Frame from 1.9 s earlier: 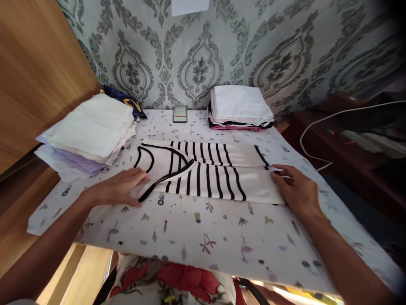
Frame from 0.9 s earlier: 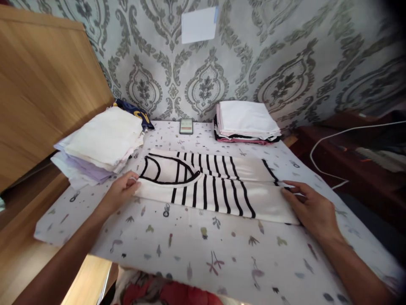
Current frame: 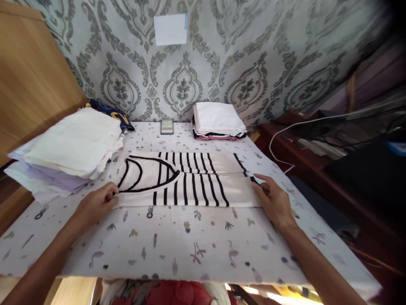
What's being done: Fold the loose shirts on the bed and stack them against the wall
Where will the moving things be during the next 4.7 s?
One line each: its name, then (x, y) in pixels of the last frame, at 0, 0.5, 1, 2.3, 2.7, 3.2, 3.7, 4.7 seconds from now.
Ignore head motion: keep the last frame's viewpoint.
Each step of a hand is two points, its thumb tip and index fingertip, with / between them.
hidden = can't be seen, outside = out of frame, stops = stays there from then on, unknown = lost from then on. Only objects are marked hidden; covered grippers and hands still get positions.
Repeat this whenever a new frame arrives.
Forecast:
left hand: (115, 197)/(116, 194) (180, 173)/(182, 171) (176, 180)/(176, 177) (193, 187)/(188, 168) (184, 190)/(180, 169) (118, 184)/(121, 177) (118, 196)/(105, 206) (180, 147)/(182, 145)
right hand: (253, 183)/(252, 176) (251, 184)/(244, 180) (250, 184)/(245, 179) (257, 169)/(249, 164) (227, 180)/(224, 168) (227, 180)/(223, 170) (227, 180)/(223, 170) (249, 198)/(245, 188)

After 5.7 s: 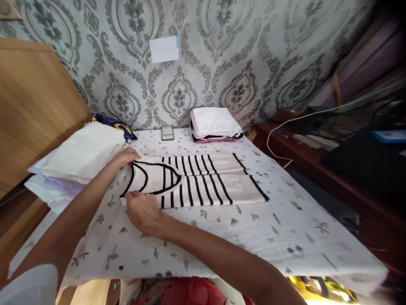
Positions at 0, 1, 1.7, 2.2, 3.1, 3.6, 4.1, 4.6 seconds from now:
white shirt with black stripes: (190, 180) (212, 179) (213, 181) (218, 181) (209, 179) (211, 179) stops
left hand: (142, 158)/(137, 157) (208, 155)/(201, 156) (204, 155)/(198, 156) (202, 164)/(201, 155) (174, 161)/(176, 157) (171, 225)/(185, 206) (162, 227)/(170, 219) (167, 187)/(167, 190)
right hand: (131, 206)/(128, 202) (214, 199)/(221, 196) (215, 195)/(220, 198) (215, 196)/(218, 200) (188, 208)/(178, 192) (184, 174)/(183, 167) stops

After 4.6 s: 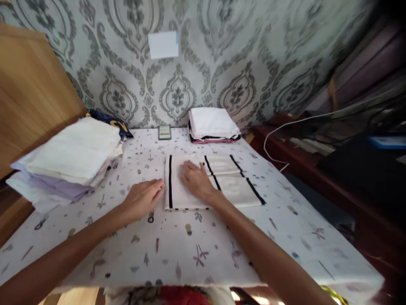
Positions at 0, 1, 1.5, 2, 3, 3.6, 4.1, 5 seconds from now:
white shirt with black stripes: (209, 180) (209, 179) (209, 179) (205, 180) (190, 176) (204, 183) (206, 179) (206, 179)
left hand: (161, 187)/(161, 190) (177, 154)/(174, 153) (171, 151)/(170, 151) (174, 155)/(166, 157) (165, 140)/(162, 139) (222, 150)/(217, 150) (219, 175)/(222, 168) (224, 187)/(224, 173)
right hand: (180, 173)/(179, 167) (181, 163)/(184, 155) (182, 163)/(184, 155) (159, 206)/(164, 194) (174, 195)/(164, 177) (247, 199)/(241, 186) (202, 204)/(210, 183) (258, 182)/(237, 173)

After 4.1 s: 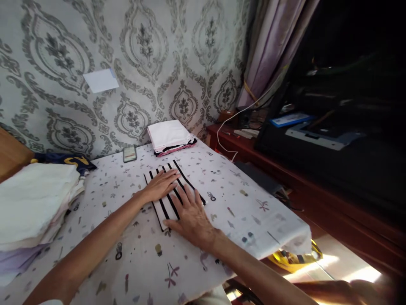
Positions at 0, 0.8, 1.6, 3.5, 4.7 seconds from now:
white shirt with black stripes: (174, 190) (174, 190) (178, 196) (171, 133) (167, 131)
left hand: (177, 186)/(182, 177) (183, 195)/(183, 182) unknown
right hand: (166, 220)/(171, 196) (197, 185)/(186, 181) (164, 175)/(156, 170) (182, 125)/(182, 124) (160, 145)/(158, 141)

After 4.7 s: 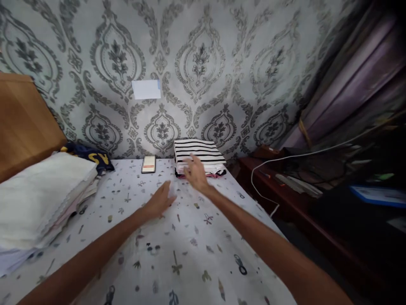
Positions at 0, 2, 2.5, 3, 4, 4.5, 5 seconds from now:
cream lace-trimmed top: (41, 195) (143, 231) (158, 242) (154, 225) (138, 238) (154, 220) (171, 254)
left hand: (175, 194)/(172, 179) (51, 222)/(62, 212) (95, 250)/(93, 241) (71, 205)/(71, 213) (89, 201)/(91, 200) (76, 170)/(75, 171) outside
right hand: (185, 168)/(183, 161) (211, 204)/(210, 191) (212, 197)/(211, 197) (208, 201)/(215, 190) (201, 243)/(204, 214) unknown

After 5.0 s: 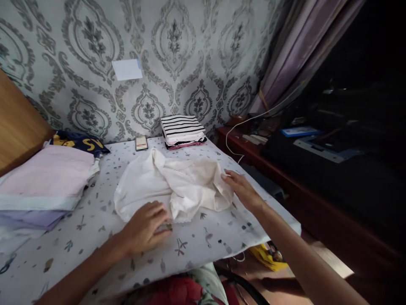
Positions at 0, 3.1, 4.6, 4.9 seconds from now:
cream lace-trimmed top: (174, 186) (156, 195) (154, 189) (150, 196)
left hand: (170, 226)/(166, 224) (78, 210)/(69, 214) (114, 135)/(111, 137) (97, 158)/(97, 157)
right hand: (220, 173)/(217, 173) (224, 187)/(215, 182) (188, 149)/(193, 155) (174, 210)/(182, 208)

